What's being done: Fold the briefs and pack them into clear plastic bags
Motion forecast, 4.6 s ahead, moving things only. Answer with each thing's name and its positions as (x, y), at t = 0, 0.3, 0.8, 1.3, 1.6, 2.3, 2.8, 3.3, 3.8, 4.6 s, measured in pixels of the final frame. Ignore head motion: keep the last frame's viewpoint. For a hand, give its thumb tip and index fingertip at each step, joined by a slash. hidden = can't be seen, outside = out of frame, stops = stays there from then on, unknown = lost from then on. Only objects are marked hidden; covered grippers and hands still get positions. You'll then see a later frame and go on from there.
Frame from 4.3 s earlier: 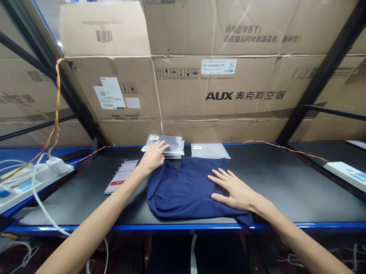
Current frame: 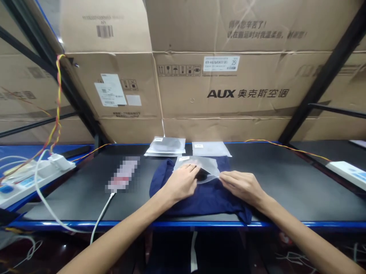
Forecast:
clear plastic bag with label: (198, 167) (199, 166) (200, 166) (200, 165) (203, 158) (210, 148) stops
black briefs: (201, 170) (202, 173) (205, 187) (204, 198) (203, 195) (204, 195) (203, 186) (207, 173) (206, 173) (215, 174)
left hand: (195, 179)/(202, 167) (197, 177)/(201, 169) (185, 189)/(203, 187) (182, 199)/(203, 198) (181, 198)/(202, 198) (180, 200)/(204, 192) (186, 187)/(200, 179) (205, 186)/(205, 169) (187, 179)/(204, 174) (222, 189)/(221, 173)
right hand: (223, 179)/(220, 179) (223, 181)/(220, 181) (227, 176)/(224, 177) (223, 177)/(211, 174) (223, 165)/(214, 162) (229, 155)/(222, 153) (224, 167)/(218, 161) (225, 179)/(218, 170) (230, 183)/(222, 172) (231, 176)/(224, 168)

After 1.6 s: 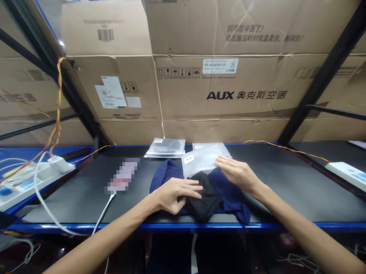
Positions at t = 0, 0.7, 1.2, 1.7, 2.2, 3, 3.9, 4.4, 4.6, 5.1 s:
clear plastic bag with label: (203, 160) (210, 149) stops
black briefs: (203, 196) (204, 197) (203, 187) (206, 175) (206, 175) (215, 175) (210, 175) (209, 177) (208, 176) (199, 175)
left hand: (182, 200)/(202, 199) (180, 202)/(204, 193) (186, 189)/(200, 180) (205, 187)/(205, 171) (187, 180)/(204, 175) (222, 190)/(221, 174) (190, 179)/(196, 171) (198, 182)/(198, 168) (203, 186)/(202, 178) (171, 166)/(171, 159)
right hand: (223, 167)/(214, 164) (228, 156)/(222, 154) (223, 169)/(218, 162) (225, 180)/(218, 172) (230, 184)/(222, 173) (231, 178)/(223, 169) (233, 184)/(222, 173) (232, 181)/(222, 174) (229, 183)/(222, 175) (230, 184)/(223, 175)

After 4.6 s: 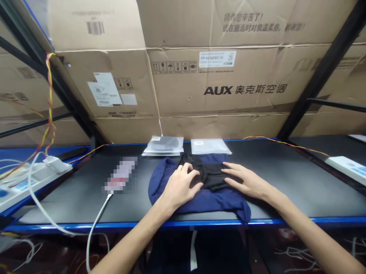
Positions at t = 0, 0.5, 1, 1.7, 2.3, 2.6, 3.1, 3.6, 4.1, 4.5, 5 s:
black briefs: (206, 174) (197, 173) (196, 174) (197, 170) (195, 184) (197, 184) (200, 179) (199, 180) stops
left hand: (201, 183)/(200, 176) (168, 164)/(168, 157) (161, 168)/(167, 158) (162, 178)/(168, 177) (167, 185)/(171, 188) (179, 167)/(187, 159) (186, 154)/(188, 148) (187, 159)/(188, 158) (190, 192)/(195, 173) unknown
right hand: (228, 180)/(221, 172) (229, 181)/(222, 172) (229, 180)/(223, 173) (238, 179)/(235, 177) (238, 190)/(232, 189) (231, 173)/(222, 165) (231, 151)/(228, 151) (227, 158)/(226, 156) (211, 188)/(203, 170) stops

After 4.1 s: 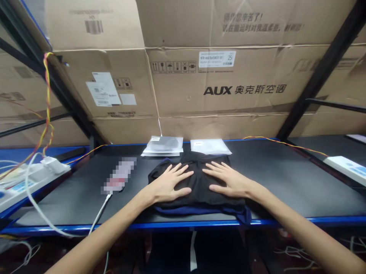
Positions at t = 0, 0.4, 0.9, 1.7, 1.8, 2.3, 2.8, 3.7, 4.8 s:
clear plastic bag with label: (165, 143) (165, 143) (165, 143) (174, 136) (181, 139) (199, 166) (197, 166) (200, 165) (194, 164)
right hand: (211, 189)/(203, 171) (211, 190)/(202, 172) (210, 190)/(203, 172) (212, 187)/(204, 171) (214, 183)/(206, 169) (221, 176)/(214, 169) (222, 168)/(216, 162) (198, 185)/(192, 182) (215, 177)/(209, 175)

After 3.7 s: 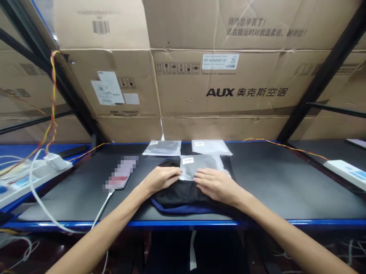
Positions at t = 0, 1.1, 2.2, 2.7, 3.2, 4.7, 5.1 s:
clear plastic bag with label: (202, 165) (196, 164) (197, 164) (200, 162) (197, 162) (210, 145) (210, 145)
black briefs: (202, 163) (197, 162) (197, 167) (199, 178) (198, 189) (198, 173) (202, 172)
left hand: (178, 176)/(182, 176) (170, 168)/(175, 172) (192, 176)/(201, 162) (183, 175)/(199, 172) (182, 189)/(193, 188) (180, 177)/(198, 167) (186, 176)/(198, 171)
right hand: (199, 185)/(193, 182) (216, 177)/(211, 175) (216, 183)/(209, 182) (222, 179)/(217, 178) (216, 175)/(206, 172) (226, 177)/(218, 168) (228, 180)/(220, 171)

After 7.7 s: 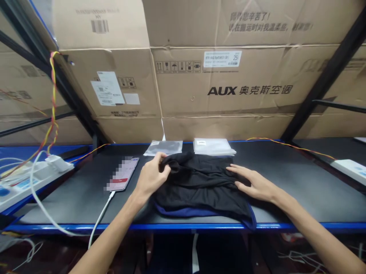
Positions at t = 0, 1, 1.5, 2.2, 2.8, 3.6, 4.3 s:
black briefs: (199, 170) (200, 171) (200, 179) stops
left hand: (167, 166)/(169, 159) (171, 172)/(176, 168) (163, 192)/(170, 193) (182, 168)/(190, 163) (188, 149)/(190, 149) (181, 185)/(186, 167) (180, 186)/(184, 169)
right hand: (237, 183)/(227, 168) (232, 181)/(228, 181) (247, 200)/(238, 203) (232, 173)/(226, 172) (233, 155)/(233, 155) (219, 193)/(212, 172) (219, 197)/(211, 174)

